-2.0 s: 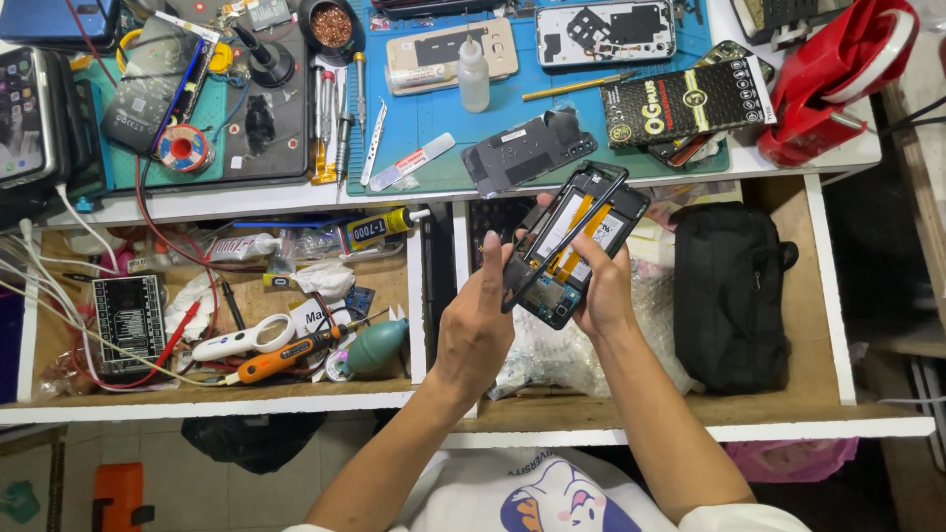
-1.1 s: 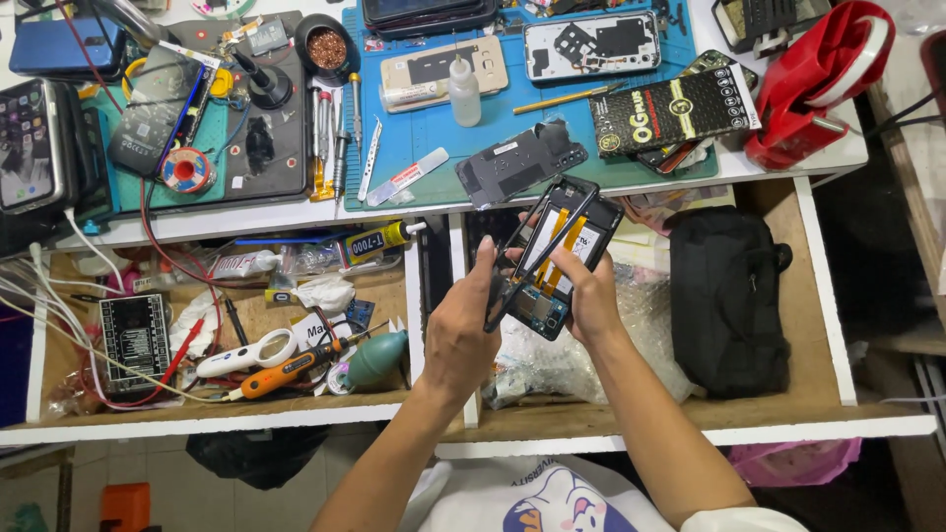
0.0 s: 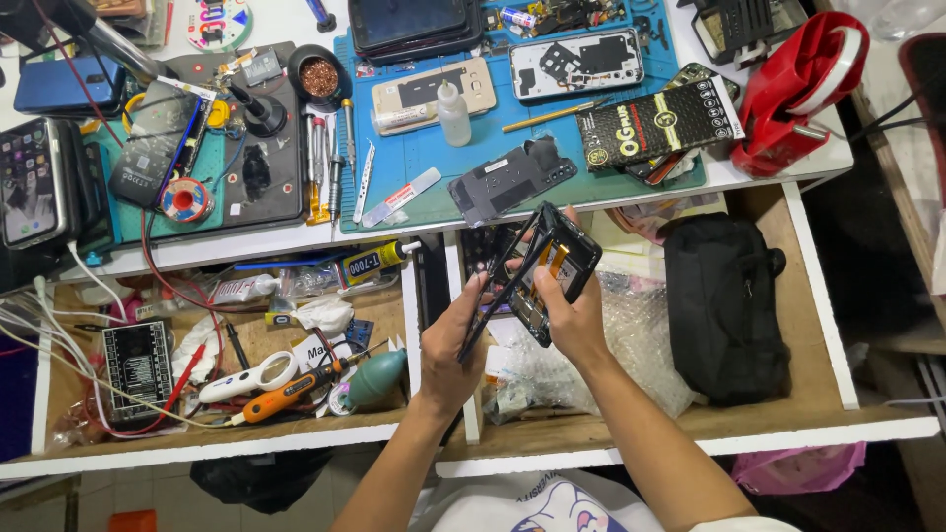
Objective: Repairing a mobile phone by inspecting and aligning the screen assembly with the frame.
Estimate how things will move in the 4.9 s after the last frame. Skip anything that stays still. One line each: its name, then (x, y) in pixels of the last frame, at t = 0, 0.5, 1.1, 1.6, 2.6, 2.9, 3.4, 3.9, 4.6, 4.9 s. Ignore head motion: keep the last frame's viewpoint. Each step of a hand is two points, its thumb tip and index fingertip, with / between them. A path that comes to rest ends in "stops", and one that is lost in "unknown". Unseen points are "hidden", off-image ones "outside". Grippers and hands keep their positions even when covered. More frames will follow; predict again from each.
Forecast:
black hollow phone frame: (507, 281) (502, 282) (501, 280) (525, 278) (507, 255) (510, 258) (501, 258) (504, 256) stops
left hand: (478, 316)/(478, 276) (472, 314)/(472, 274) (463, 311)/(469, 271) (484, 309)/(491, 277) (464, 272)/(461, 239) (471, 282)/(465, 244) (458, 285)/(456, 249) (438, 277)/(458, 249) (441, 283)/(466, 251) (477, 291)/(466, 255)
right hand: (540, 269)/(564, 210) (536, 270)/(557, 211) (534, 265)/(532, 225) (532, 266)/(518, 238) (534, 273)/(508, 252) (535, 272)/(508, 249) (532, 273)/(504, 257) (531, 278)/(505, 258) (534, 277)/(529, 265) (528, 278)/(504, 256)

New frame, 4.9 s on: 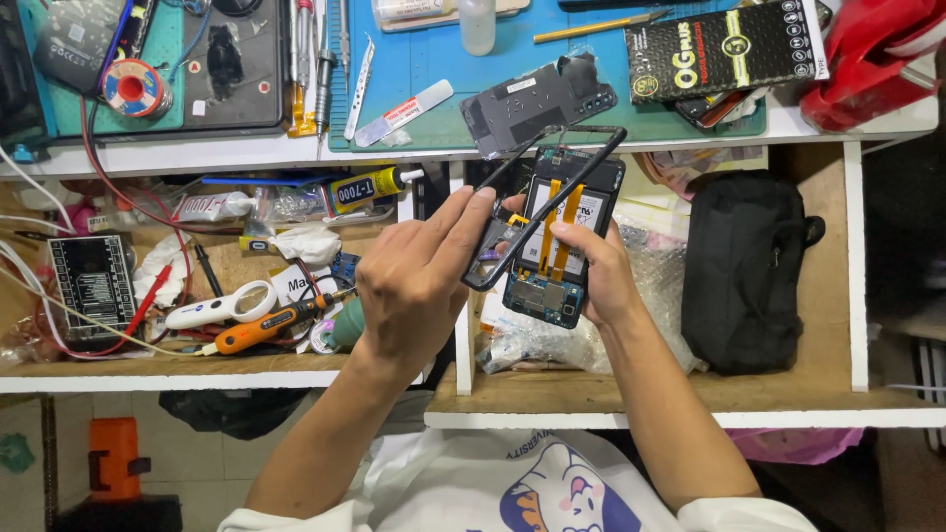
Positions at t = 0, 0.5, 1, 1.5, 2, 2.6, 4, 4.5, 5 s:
opened phone body with battery and orange flex cables: (563, 236) (547, 246) (567, 230) (592, 217) (596, 223) (594, 242) (592, 270) (590, 280) (587, 272)
black hollow phone frame: (540, 204) (530, 169) (470, 152) (280, 166) (413, 184) (464, 223) (443, 260) (447, 269) (451, 260)
left hand: (496, 239)/(485, 193) (455, 221)/(485, 184) (421, 221)/(433, 181) (277, 251)/(262, 211) (386, 244)/(398, 218) (425, 262)/(441, 226) (393, 287)/(388, 236) (396, 293)/(394, 248) (404, 284)/(407, 251)
right hand: (551, 227)/(522, 197) (534, 237)/(530, 213) (558, 219)/(536, 185) (585, 207)/(571, 171) (591, 217)/(573, 177) (599, 239)/(544, 169) (601, 267)/(554, 197) (602, 278)/(553, 216) (602, 272)/(555, 212)

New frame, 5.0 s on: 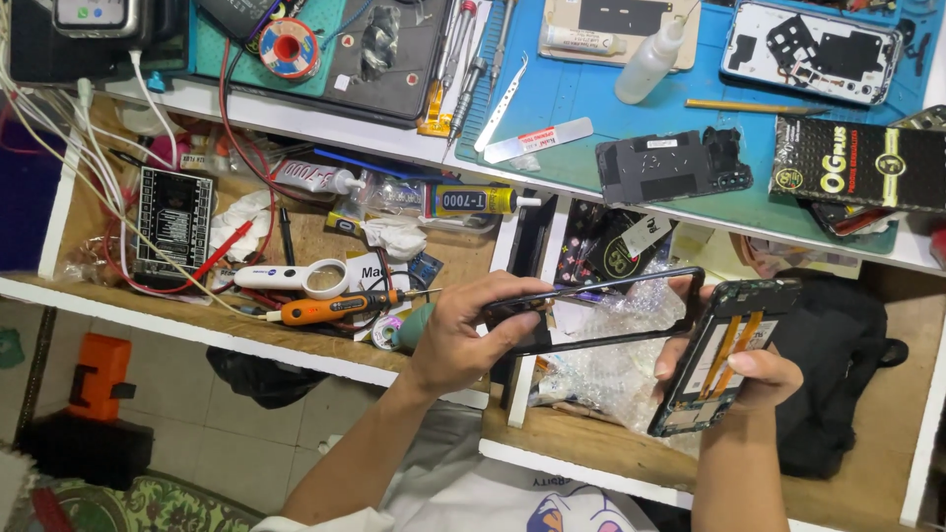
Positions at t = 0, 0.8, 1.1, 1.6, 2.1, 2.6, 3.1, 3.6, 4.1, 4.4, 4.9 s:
opened phone body with battery and orange flex cables: (721, 356) (713, 349) (728, 344) (848, 309) (812, 292) (739, 289) (778, 286) (791, 279) (860, 186) (894, 169) (911, 181)
black hollow phone frame: (591, 310) (575, 314) (541, 282) (622, 325) (642, 293) hidden hidden hidden (728, 340) stops
left hand: (535, 320)/(547, 288) (524, 306)/(531, 261) (492, 278)/(488, 231) (595, 304)/(601, 266) (619, 269)/(634, 228) (707, 376)/(742, 244) (719, 351)/(803, 241) (729, 328)/(832, 217) (793, 231)/outside (830, 202)/outside (811, 202)/outside
right hand: (735, 360)/(703, 288) (724, 352)/(680, 283) (738, 341)/(684, 263) (889, 320)/(865, 255) (830, 291)/(831, 248) (746, 267)/(744, 242) (774, 264)/(773, 246) (781, 268)/(783, 243) (841, 299)/(834, 262) (829, 295)/(839, 268) (824, 290)/(823, 262)

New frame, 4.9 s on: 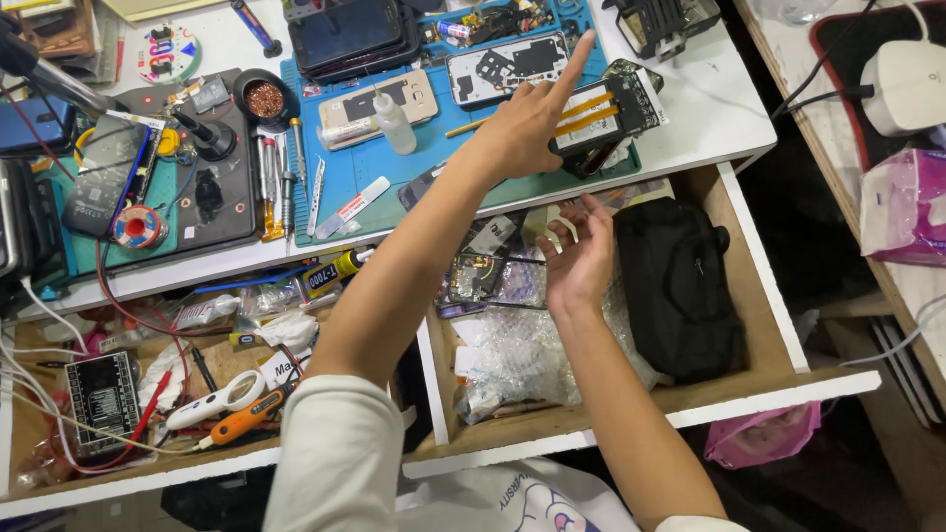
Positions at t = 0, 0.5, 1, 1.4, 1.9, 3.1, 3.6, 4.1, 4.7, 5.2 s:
opened phone body with battery and orange flex cables: (588, 118) (528, 288) (515, 251) (510, 254) (505, 266) (535, 222) (560, 180) (591, 112) (592, 112) (574, 123)
left hand: (555, 161)/(591, 43) (465, 262)/(583, 226) (491, 241)/(486, 229) (505, 217)/(500, 223) (505, 229)/(493, 233) (550, 283)/(501, 199) (540, 244)/(538, 141) (561, 160)/(586, 57) (579, 150)/(580, 60) (483, 295)/(515, 250)
right hand: (590, 217)/(587, 197) (494, 302)/(493, 237) (540, 265)/(486, 253) (527, 268)/(475, 272) (520, 275)/(473, 273) (535, 236)/(523, 213) (567, 208)/(551, 179) (595, 221)/(603, 190) (596, 219)/(607, 193) (623, 222)/(644, 200)

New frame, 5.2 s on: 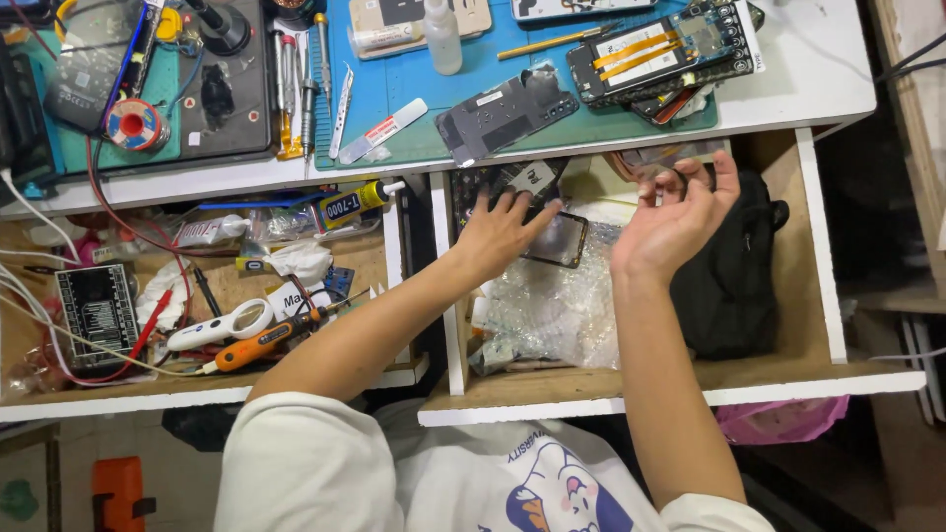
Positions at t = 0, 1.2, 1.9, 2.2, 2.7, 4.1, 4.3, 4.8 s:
black hollow phone frame: (532, 233) (474, 174) (448, 209) (446, 216) (436, 213) (494, 152) (481, 158) (469, 168)
left hand: (512, 246)/(557, 201) (483, 245)/(407, 118) (402, 162)/(409, 144) (406, 164)/(412, 159) (394, 155)/(400, 162) (423, 175)/(420, 157) (425, 178)/(418, 152) (426, 179)/(430, 169)
right hand: (693, 182)/(722, 158) (494, 172)/(452, 132) (502, 164)/(424, 178) (481, 171)/(423, 183) (464, 180)/(427, 184) (505, 200)/(488, 160) (492, 203)/(467, 155) (471, 219)/(447, 174)

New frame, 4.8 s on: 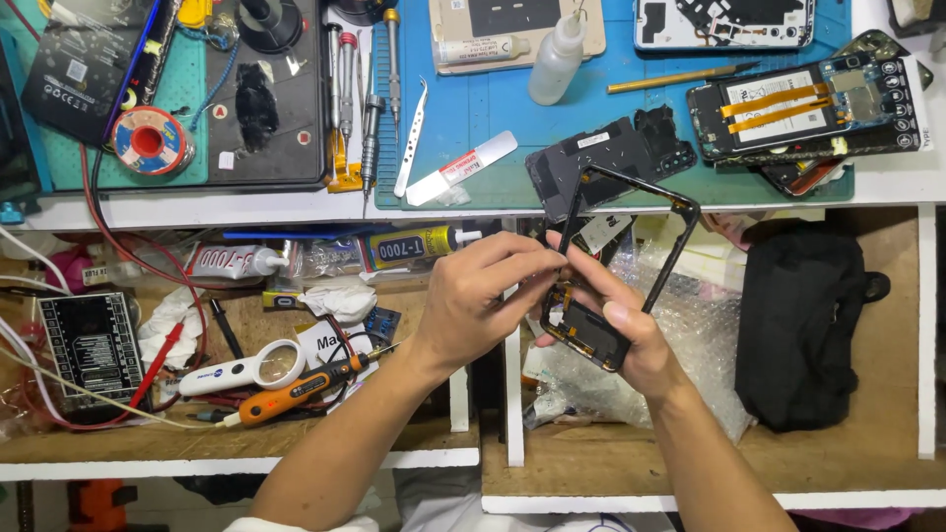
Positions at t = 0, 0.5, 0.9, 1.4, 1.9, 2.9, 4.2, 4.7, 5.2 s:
black hollow phone frame: (619, 266) (609, 272) (610, 271) (609, 269) (614, 265) (610, 268) (590, 279) stops
left hand: (555, 267)/(566, 260) (555, 275)/(563, 268) (556, 271)/(570, 255) (549, 274)/(557, 266) (541, 280)/(546, 273) (535, 263)/(541, 255) (561, 283)/(559, 289) (565, 281)/(568, 282) (558, 286)/(559, 288)
right hand: (608, 324)/(556, 241) (596, 324)/(546, 243) (602, 319)/(555, 244) (599, 318)/(547, 243) (610, 310)/(553, 237) (643, 307)/(560, 237) (630, 346)/(547, 246) (645, 339)/(549, 243) (636, 349)/(549, 245)

